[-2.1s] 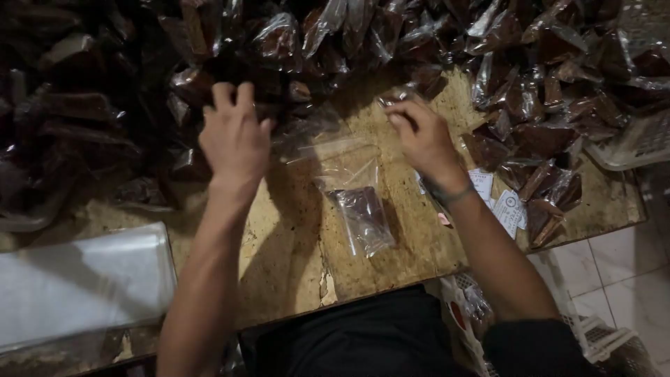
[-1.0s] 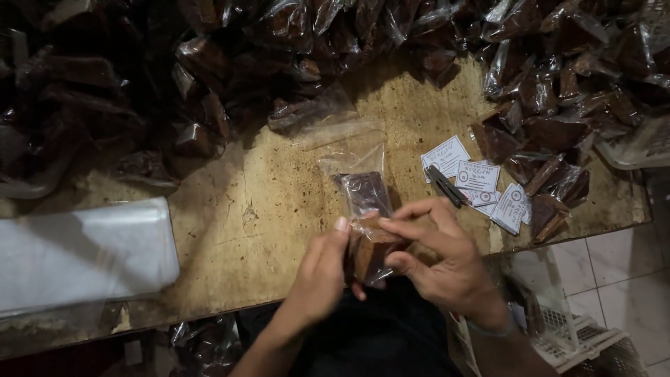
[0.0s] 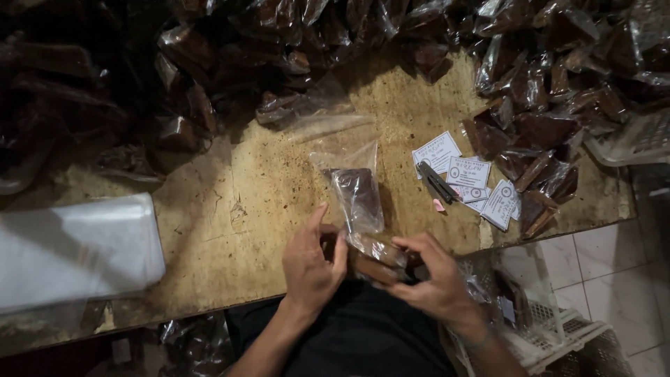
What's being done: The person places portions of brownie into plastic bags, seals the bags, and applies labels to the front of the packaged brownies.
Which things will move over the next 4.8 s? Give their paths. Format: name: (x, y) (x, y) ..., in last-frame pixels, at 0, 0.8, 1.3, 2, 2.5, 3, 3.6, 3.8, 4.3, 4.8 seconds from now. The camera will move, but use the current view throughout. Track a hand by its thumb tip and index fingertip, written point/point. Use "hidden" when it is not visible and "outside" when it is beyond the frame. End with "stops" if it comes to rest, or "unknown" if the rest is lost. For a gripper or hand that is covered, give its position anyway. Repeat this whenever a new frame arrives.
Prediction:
clear plastic packaging bag: (354, 194) (351, 187) (343, 190) (329, 178) (324, 167) stops
wrapped brownie wedge: (374, 268) (362, 198) (350, 196) hidden hidden hidden hidden hidden hidden hidden
wrapped brownie wedge: (379, 251) (371, 196) (358, 193) hidden hidden hidden hidden hidden hidden hidden
wrapped brownie wedge: hidden hidden hidden (418, 60) (349, 214) (335, 215) (373, 229) (380, 239) (388, 203) (384, 230)
wrapped brownie wedge: (430, 59) (430, 59) (430, 59) (430, 59) (430, 59) (413, 145) (390, 220) (392, 225) (393, 188) (392, 224)
left hand: (343, 236)/(326, 206) (382, 238)/(371, 177) (379, 247)/(391, 222) (358, 218)/(350, 190) (343, 203)/(346, 177) (313, 201)/(331, 173) (373, 240)/(403, 223) (383, 236)/(372, 205) (338, 213)/(352, 186) (369, 221)/(372, 187)
right hand: (379, 290)/(396, 239) (368, 225)/(361, 215) (371, 210)/(372, 172) (413, 78)/(422, 50) (415, 89)/(408, 66) (436, 115)/(399, 132) (395, 192)/(369, 210) (387, 235)/(368, 205) (383, 218)/(400, 184) (367, 226)/(400, 197)

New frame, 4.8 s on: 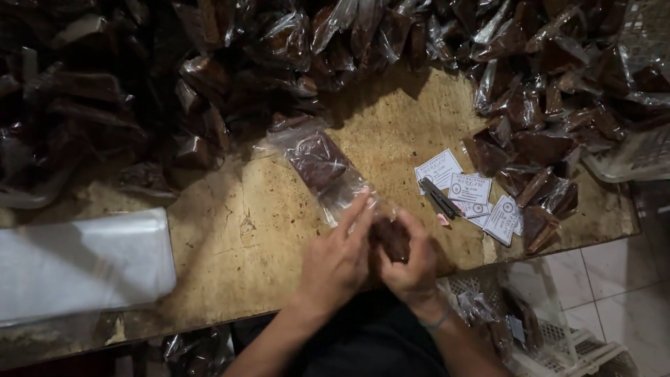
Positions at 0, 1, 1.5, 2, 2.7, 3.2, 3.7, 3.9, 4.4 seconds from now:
clear plastic packaging bag: (329, 178) (354, 178) stops
wrapped brownie wedge: (387, 240) (363, 201) (361, 188) stops
wrapped brownie wedge: (396, 236) (369, 203) hidden hidden hidden hidden hidden hidden hidden
wrapped brownie wedge: (291, 126) (291, 126) (282, 119) (308, 208) (327, 221) (316, 236) (353, 227) (389, 225) (409, 241)
wrapped brownie wedge: hidden hidden (394, 36) (419, 152) (393, 214) (421, 219) (376, 231) (399, 217) (424, 234)
left hand: (374, 233)/(376, 200) (339, 261)/(364, 218) (283, 150)/(296, 107) (289, 208)/(310, 183) (326, 223)/(334, 195) (291, 204)/(350, 195) (368, 233)/(369, 199) (371, 237)/(368, 201) (380, 246)/(373, 234)
right hand: (372, 238)/(403, 210) (363, 222)/(375, 191) (383, 58)/(395, 0) (421, 162)/(397, 176) (394, 235)/(408, 184) (414, 230)/(426, 216) (372, 272)/(380, 214) (395, 240)/(395, 196) (412, 261)/(434, 227)

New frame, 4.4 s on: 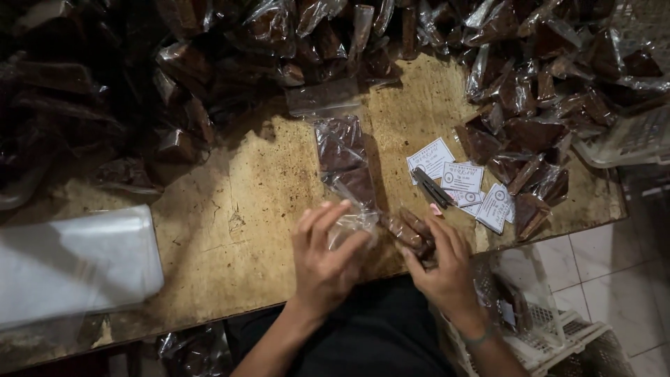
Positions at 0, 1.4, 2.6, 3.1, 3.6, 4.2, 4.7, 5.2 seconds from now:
clear plastic packaging bag: (345, 173) (345, 181) (343, 181) (347, 179) (346, 180) (312, 178) (309, 171) (301, 170)
wrapped brownie wedge: (401, 234) (367, 319) (354, 230) (352, 207) (348, 206) hidden hidden hidden
wrapped brownie wedge: (416, 225) (370, 302) (362, 227) (358, 205) (354, 204) hidden hidden hidden
white printed paper label: (494, 206) (494, 206) (494, 206) (494, 206) (494, 206) (492, 192) (472, 172) (394, 238)
left hand: (371, 240)/(364, 228) (352, 247)/(349, 223) (351, 262)/(346, 229) (361, 246)/(339, 219) (367, 252)/(365, 240) (342, 241)/(337, 242) (340, 227)/(338, 227) (373, 240)/(379, 230)
right hand: (405, 253)/(425, 218) (376, 332)/(374, 296) (365, 246)/(355, 238) (365, 234)/(388, 201) (361, 219)/(366, 203) (459, 175)/(490, 165) (479, 178)/(487, 171) (401, 243)/(411, 234)

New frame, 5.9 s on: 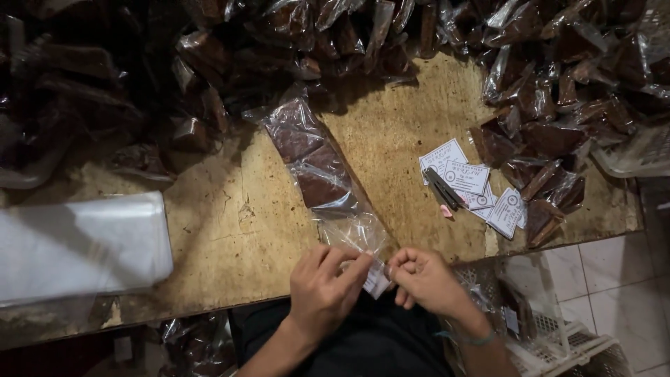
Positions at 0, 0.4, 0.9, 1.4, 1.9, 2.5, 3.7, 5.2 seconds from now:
clear plastic packaging bag: (322, 178) (325, 179) (328, 189) (341, 203) (348, 209) (351, 212) (347, 206) (327, 178)
white printed paper label: (376, 279) (377, 264) (358, 235) (379, 249) (358, 233) (358, 214) (345, 197) (324, 168)
left hand: (369, 262)/(371, 255) (358, 257)/(358, 244) (399, 287)/(395, 279) (416, 293)/(409, 291) (433, 307)/(431, 306) (333, 173)/(329, 159) (337, 187)/(331, 156) (362, 242)/(352, 222)
right hand: (391, 275)/(389, 277) (396, 272)/(392, 266) (371, 239)/(387, 246) (398, 256)/(401, 240) (372, 228)/(395, 215) (360, 224)/(375, 200) (350, 207)/(369, 197) (340, 218)/(335, 176)

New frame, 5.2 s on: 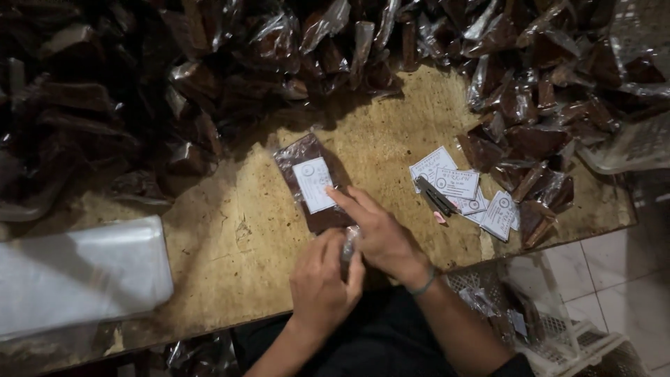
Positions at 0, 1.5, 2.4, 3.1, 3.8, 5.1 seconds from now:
clear plastic packaging bag: (318, 194) (311, 192) (302, 192) (302, 192) (313, 193) (305, 179)
white printed paper label: (315, 184) (295, 166) (293, 168) (293, 168) (296, 167) (290, 155)
wrapped brownie wedge: hidden (366, 158) (329, 214) (338, 229) (376, 201) (370, 240)
wrapped brownie wedge: (381, 78) (384, 81) (370, 157) (373, 198) (383, 189) (374, 237)
left hand: (357, 253)/(345, 235) (367, 275)/(353, 277) (315, 223)/(316, 199) (323, 210)/(352, 194) (377, 266)/(356, 223) (366, 243)/(368, 206)
right hand: (335, 232)/(327, 191) (371, 89)/(390, 52) (362, 174)/(367, 153) (393, 217)/(398, 198) (377, 217)/(397, 182) (362, 256)/(374, 232)

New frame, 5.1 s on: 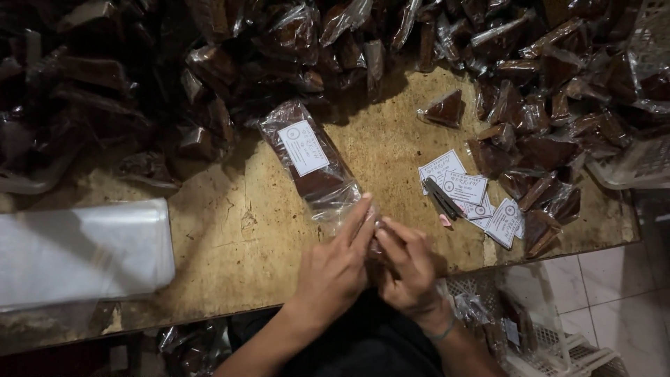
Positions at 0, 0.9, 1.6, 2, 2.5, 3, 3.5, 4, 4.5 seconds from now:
clear plastic packaging bag: (318, 173) (325, 182) (341, 191) (366, 259) (373, 247) (410, 245) (406, 266) (383, 257) (400, 289)
white printed paper label: (304, 148) (308, 159) (329, 156) hidden hidden hidden hidden hidden hidden
wrapped brownie wedge: (375, 239) (365, 220) (359, 213) hidden hidden hidden hidden hidden hidden
wrapped brownie wedge: (383, 236) (372, 220) (365, 214) hidden hidden hidden hidden hidden hidden
left hand: (374, 241)/(379, 204) (374, 246)/(376, 217) (363, 251)/(357, 208) (359, 220)/(366, 226) (370, 221)/(380, 182) (388, 237)/(391, 235) (381, 269)/(381, 265) (369, 266)/(366, 256) (399, 293)/(398, 277)
right hand: (369, 254)/(383, 231) (368, 233)/(369, 197) (383, 226)/(372, 189) (472, 288)/(468, 216) (386, 260)/(355, 244) (424, 246)/(413, 219) (475, 220)/(483, 253) (415, 245)/(432, 272) (426, 276)/(448, 271)

